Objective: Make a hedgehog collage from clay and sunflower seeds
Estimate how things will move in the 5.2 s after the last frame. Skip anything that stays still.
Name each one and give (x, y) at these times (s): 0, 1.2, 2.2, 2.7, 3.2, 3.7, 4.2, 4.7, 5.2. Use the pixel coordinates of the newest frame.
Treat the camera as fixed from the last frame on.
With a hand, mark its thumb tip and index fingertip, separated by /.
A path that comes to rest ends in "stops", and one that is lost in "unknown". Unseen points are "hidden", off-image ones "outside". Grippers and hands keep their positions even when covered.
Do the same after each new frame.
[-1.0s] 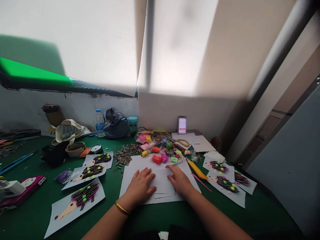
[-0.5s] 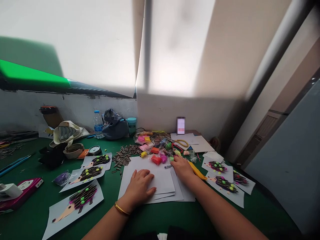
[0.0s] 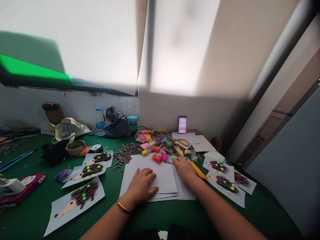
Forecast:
white marker pen with dark blue end: hidden (174, 163) (164, 184) (173, 166) (176, 166) (164, 165) (161, 178) (161, 180) (163, 177)
small marker cap: hidden hidden hidden (146, 164) (148, 172) stops
left hand: (156, 189)/(157, 176) (158, 190)/(158, 180) (158, 183)/(154, 184) (150, 171)/(147, 170) (152, 187)/(150, 174) (148, 181)/(150, 174) stops
right hand: (177, 164)/(175, 164) (177, 165)/(175, 164) (170, 181)/(172, 182) (173, 173)/(172, 166) (176, 170)/(172, 160) (162, 172)/(161, 162) (159, 178)/(157, 178) (158, 180)/(155, 181) (160, 177)/(158, 179)

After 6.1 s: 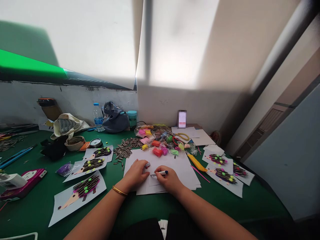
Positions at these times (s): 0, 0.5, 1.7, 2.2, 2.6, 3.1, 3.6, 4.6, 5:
white marker pen with dark blue end: (160, 173) (160, 173) (161, 172) (162, 172) (161, 173) (160, 172) (162, 172) (166, 168) (163, 169)
right hand: (158, 173)/(155, 175) (158, 174)/(154, 175) (159, 172)/(156, 173) (159, 171)/(157, 173) (158, 172)/(156, 174) (158, 172)/(156, 173) (159, 171)/(157, 174) (163, 167)/(161, 169) (162, 168)/(159, 169)

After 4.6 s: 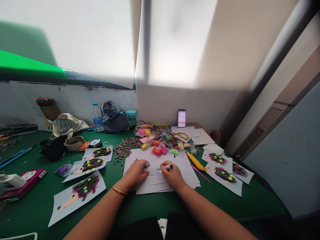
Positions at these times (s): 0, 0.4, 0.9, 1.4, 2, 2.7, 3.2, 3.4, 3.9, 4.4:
white marker pen with dark blue end: (166, 167) (163, 168) (165, 167) (165, 168) (167, 168) (163, 168) (166, 165) (171, 164) (177, 169) (168, 172)
right hand: (163, 166)/(161, 168) (161, 167)/(159, 169) (163, 167)/(161, 168) (163, 167)/(161, 169) (165, 167)/(163, 170) (161, 167)/(159, 168) (164, 165)/(162, 165) (169, 163)/(167, 164) (175, 167)/(173, 170) (165, 170)/(163, 171)

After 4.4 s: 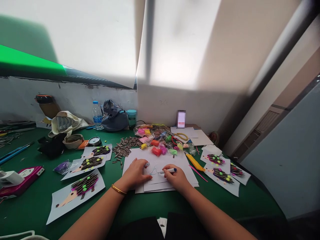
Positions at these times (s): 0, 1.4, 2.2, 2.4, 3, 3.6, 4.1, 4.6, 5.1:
white marker pen with dark blue end: (167, 171) (178, 167) (178, 167) (178, 168) (170, 172) stops
right hand: (165, 170)/(163, 171) (176, 166)/(173, 167) (176, 166)/(174, 168) (176, 166)/(174, 168) (167, 171)/(165, 172) stops

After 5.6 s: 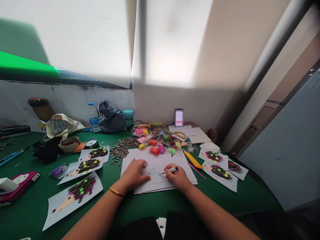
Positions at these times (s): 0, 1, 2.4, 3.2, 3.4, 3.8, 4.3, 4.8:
white marker pen with dark blue end: (169, 171) (169, 172) (172, 170) (173, 170) (173, 169) (173, 170) (176, 166) (176, 167)
right hand: (166, 170)/(164, 172) (166, 171)/(164, 173) (170, 170)/(168, 172) (171, 169)/(169, 171) (171, 168)/(168, 170) (171, 170)/(168, 171) (174, 165)/(171, 167) (174, 166)/(172, 168)

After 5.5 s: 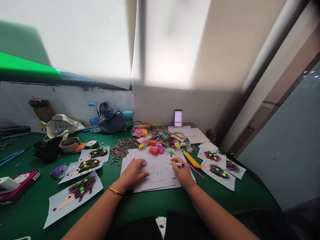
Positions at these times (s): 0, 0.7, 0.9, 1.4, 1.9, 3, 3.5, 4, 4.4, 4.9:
white marker pen with dark blue end: (176, 164) (162, 165) (162, 166) (161, 167) (167, 162) (161, 163) (161, 162) (161, 164) (165, 164) (165, 164)
right hand: (173, 162)/(171, 162) (161, 164)/(159, 166) (159, 165)/(157, 167) (158, 165)/(156, 167) (165, 160)/(162, 161) (159, 163)/(157, 165) (160, 163)/(159, 163) (160, 164)/(158, 165) (162, 164)/(160, 166) (162, 164)/(161, 166)

